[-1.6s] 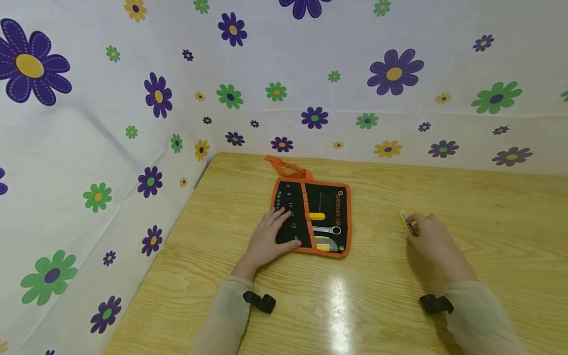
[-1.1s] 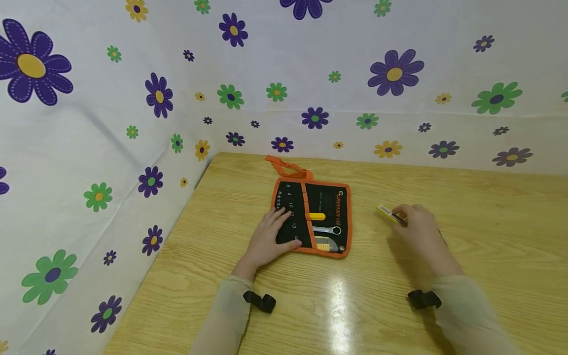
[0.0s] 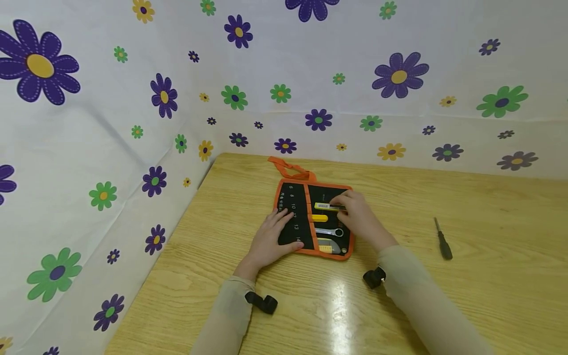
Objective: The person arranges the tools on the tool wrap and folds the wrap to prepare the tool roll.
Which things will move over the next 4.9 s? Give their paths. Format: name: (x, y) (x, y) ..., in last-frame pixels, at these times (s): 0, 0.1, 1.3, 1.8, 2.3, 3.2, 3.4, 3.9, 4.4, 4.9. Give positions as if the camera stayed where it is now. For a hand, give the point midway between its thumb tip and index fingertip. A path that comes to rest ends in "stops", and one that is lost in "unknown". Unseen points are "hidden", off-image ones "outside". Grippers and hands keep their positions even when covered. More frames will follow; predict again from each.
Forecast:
yellow utility knife: (330, 207) (328, 207) (325, 208) (324, 208) (324, 210) (327, 210) (327, 210) (323, 210) (315, 210) (314, 209)
right hand: (335, 208) (333, 207) (329, 207) (332, 208) (326, 209) (341, 209) (340, 210) (332, 210) (317, 207) (321, 207)

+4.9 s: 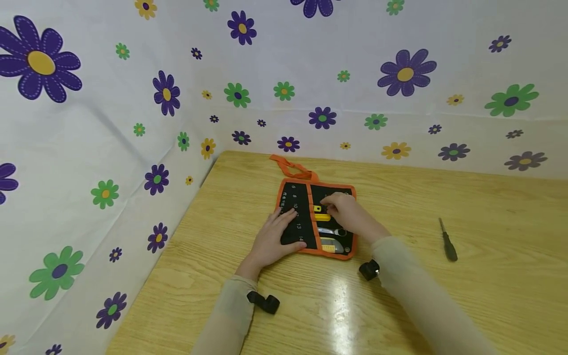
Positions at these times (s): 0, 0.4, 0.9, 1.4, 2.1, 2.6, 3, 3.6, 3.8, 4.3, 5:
black-handled screwdriver: (448, 242) (448, 242) (448, 242) (447, 242) (392, 209) (341, 200) (334, 200) (322, 199) (321, 199) (325, 199) (320, 200)
right hand: (325, 207) (355, 211) (413, 214) (444, 240) (391, 212) (344, 201) (336, 200) (322, 199) (324, 197) (337, 201) (323, 200)

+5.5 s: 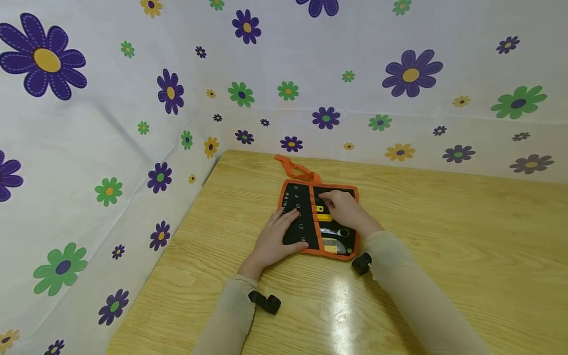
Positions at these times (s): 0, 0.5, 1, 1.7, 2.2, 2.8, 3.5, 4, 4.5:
right hand: (323, 199) (328, 209) (330, 244) (333, 239) (334, 223) (334, 227) (344, 220) (342, 220) (333, 223)

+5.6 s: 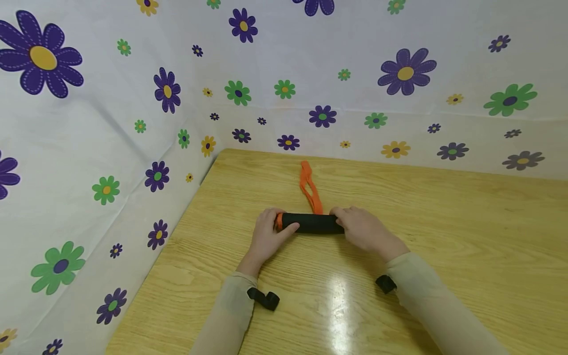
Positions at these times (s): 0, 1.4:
black tool wrap with orange trim: (312, 223) (322, 231)

